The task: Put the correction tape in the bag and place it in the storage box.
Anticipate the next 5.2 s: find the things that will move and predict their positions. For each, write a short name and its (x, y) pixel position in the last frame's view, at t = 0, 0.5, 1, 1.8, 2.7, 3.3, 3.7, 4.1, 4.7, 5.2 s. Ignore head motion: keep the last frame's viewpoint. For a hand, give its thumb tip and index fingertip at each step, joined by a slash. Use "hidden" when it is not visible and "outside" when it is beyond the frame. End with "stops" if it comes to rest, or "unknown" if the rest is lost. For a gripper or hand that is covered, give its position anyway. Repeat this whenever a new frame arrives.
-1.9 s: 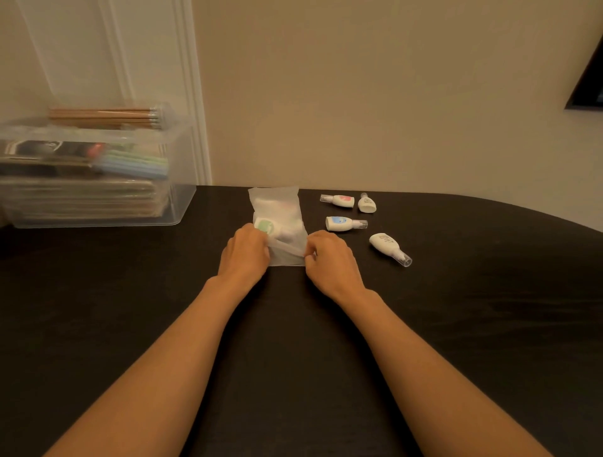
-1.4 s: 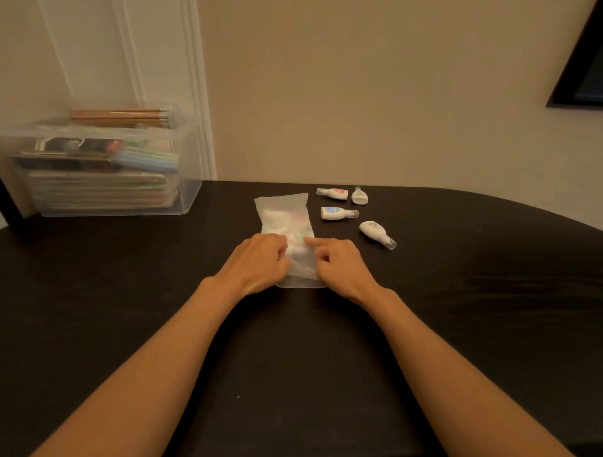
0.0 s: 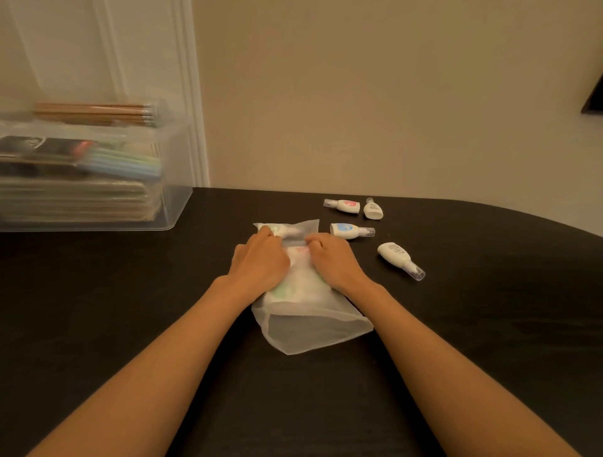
translucent plastic bag: (300, 287) (301, 291) (299, 290) (295, 289) (295, 282) (296, 274) (289, 277) (293, 272) (298, 273) (299, 273)
left hand: (276, 245)/(282, 234) (279, 241)/(284, 245) (282, 253)/(296, 243) (285, 248)/(274, 271) (283, 254)/(278, 257) (282, 261)/(286, 267) (274, 266)/(262, 277) (280, 285)/(282, 276) (275, 260)/(274, 230) (270, 232)/(263, 210)
right hand: (314, 241)/(308, 244) (307, 249)/(310, 256) (314, 249)/(314, 262) (299, 254)/(305, 265) (299, 270)/(310, 276) (314, 271)/(305, 250) (298, 285)/(307, 287) (306, 285)/(303, 282) (327, 276)/(331, 243) (319, 250)/(317, 218)

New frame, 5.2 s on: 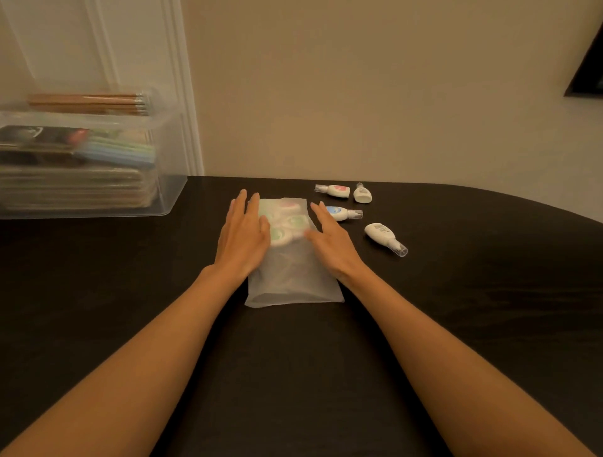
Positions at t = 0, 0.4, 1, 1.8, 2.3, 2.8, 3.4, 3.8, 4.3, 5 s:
translucent plastic bag: (290, 253) (288, 256) (287, 253) (284, 248) (285, 250) (291, 250) (308, 247) (302, 236) (298, 234) (296, 235)
white correction tape with pink label: (384, 237) (384, 237) (384, 237) (384, 237) (384, 237) (372, 228) (360, 235) (337, 268) (312, 261) (317, 255)
left hand: (262, 214)/(255, 194) (269, 216)/(273, 211) (286, 246)/(259, 216) (275, 240)/(252, 237) (272, 229)/(260, 221) (280, 237)/(274, 216) (327, 272)/(319, 227) (295, 248)/(297, 240) (283, 231)/(290, 232) (286, 240)/(286, 241)
right hand: (307, 230)/(306, 200) (295, 215)/(293, 208) (296, 238)/(299, 225) (301, 232)/(309, 238) (314, 227)/(311, 219) (368, 230)/(383, 207) (379, 228)/(370, 233) (354, 250)/(348, 252) (321, 263)/(331, 264) (332, 257)/(337, 258)

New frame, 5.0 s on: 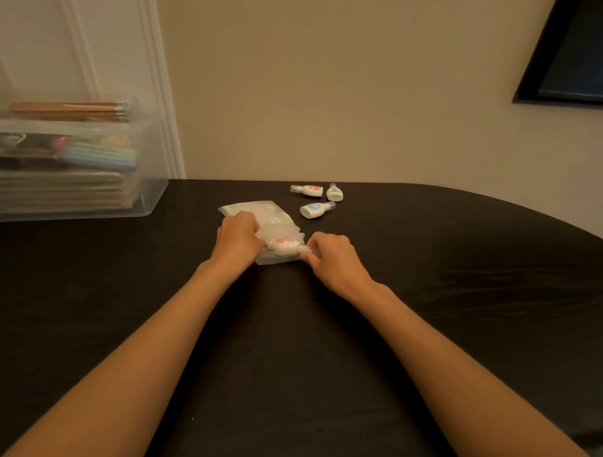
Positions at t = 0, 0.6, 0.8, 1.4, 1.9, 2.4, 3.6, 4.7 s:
translucent plastic bag: (269, 229) (271, 230) (271, 232) (270, 225) (258, 222) (266, 235) (268, 242) (268, 246)
left hand: (260, 234)/(259, 235) (279, 240)/(268, 242) (277, 236)/(254, 217) (273, 221)/(276, 223) (269, 227)/(269, 234) (249, 234)/(239, 217) (256, 224)/(258, 212) (269, 216)/(252, 218)
right hand: (301, 248)/(306, 249) (295, 241)/(298, 236) (295, 238)/(298, 235) (293, 218)/(291, 218) (286, 223)/(281, 234) (287, 240)/(281, 240) (268, 223)/(281, 202) (282, 212)/(287, 223)

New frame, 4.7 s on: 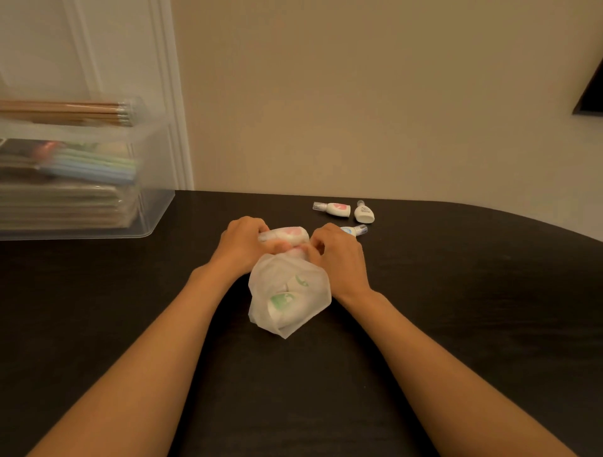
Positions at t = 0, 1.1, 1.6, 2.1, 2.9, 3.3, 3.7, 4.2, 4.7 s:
translucent plastic bag: (288, 281) (288, 277) (295, 265) (302, 257) (293, 249) (296, 250) (290, 250) stops
white correction tape with blue label: (351, 232) (351, 232) (351, 232) (327, 234) (325, 274) (323, 271) (306, 268) hidden hidden
left hand: (290, 243)/(270, 245) (288, 230)/(282, 221) (285, 224)/(278, 208) (274, 207)/(272, 195) (278, 247)/(281, 247) (291, 257)/(283, 242) (271, 239)/(280, 243) (284, 254)/(278, 232) (269, 244)/(271, 231)
right hand: (308, 240)/(313, 254) (299, 237)/(306, 244) (322, 224)/(314, 221) (337, 237)/(338, 238) (338, 267)/(335, 264) (324, 265)/(333, 267) (303, 257)/(308, 269) (306, 248)/(319, 229) (306, 266)/(304, 269)

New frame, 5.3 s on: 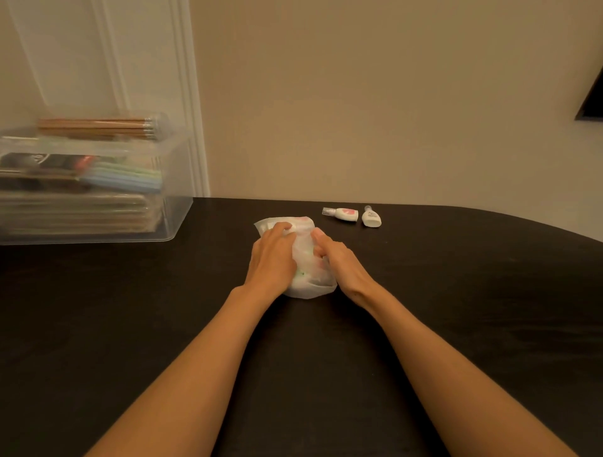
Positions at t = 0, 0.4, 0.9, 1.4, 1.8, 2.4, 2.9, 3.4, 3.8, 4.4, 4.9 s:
translucent plastic bag: (301, 256) (303, 238) (301, 227) (300, 228) (300, 252) (295, 260) (296, 257) (299, 259) (299, 258) (303, 252) (307, 238)
white correction tape with pink label: (343, 214) (343, 214) (333, 215) (341, 228) (321, 264) (305, 269) (303, 266) hidden hidden hidden hidden
left hand: (286, 244)/(294, 226) (282, 231)/(290, 213) (287, 227)/(287, 209) (286, 230)/(284, 232) (288, 255)/(285, 260) (285, 263)/(284, 270) (293, 255)/(287, 267) (287, 258)/(275, 264) (277, 256)/(275, 259) (294, 250)/(286, 257) (292, 228)/(291, 238)
right hand: (314, 229)/(310, 251) (342, 223)/(331, 217) (334, 217)/(339, 213) (333, 226)/(327, 219) (311, 264)/(308, 250) (314, 273)/(307, 255) (319, 272)/(308, 255) (338, 274)/(328, 244) (326, 275)/(313, 251) (321, 268)/(320, 233) (363, 230)/(366, 215)

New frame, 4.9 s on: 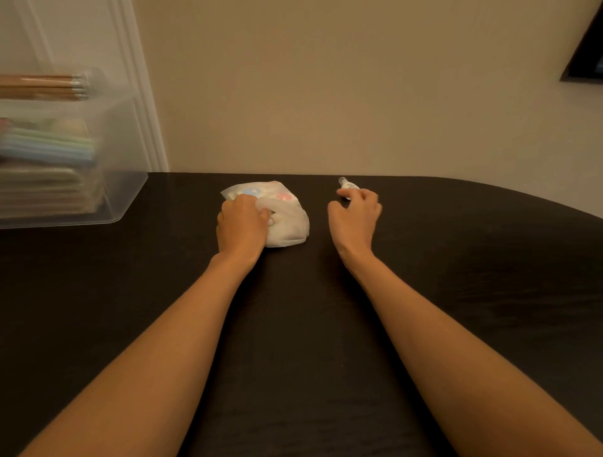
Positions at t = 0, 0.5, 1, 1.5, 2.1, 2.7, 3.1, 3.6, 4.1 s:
translucent plastic bag: (275, 214) (280, 200) (277, 211) (269, 236) (263, 232) (271, 232) stops
white correction tape with pink label: (349, 186) (344, 187) (328, 207) (314, 229) (279, 248) hidden hidden hidden hidden
left hand: (258, 203)/(258, 214) (270, 194)/(264, 207) (262, 217)/(255, 228) (255, 243)/(244, 262) (240, 232)/(240, 247) (259, 248)/(263, 240) (281, 236)/(264, 224) (272, 225)/(273, 212) (256, 207)/(252, 202)
right hand: (337, 203)/(340, 187) (340, 193)/(341, 181) (328, 205)/(326, 204) (302, 228)/(297, 222) (277, 255)/(290, 253) (302, 240)/(309, 226) (308, 238)/(312, 243) (309, 249)/(313, 257) (307, 268)/(314, 279)

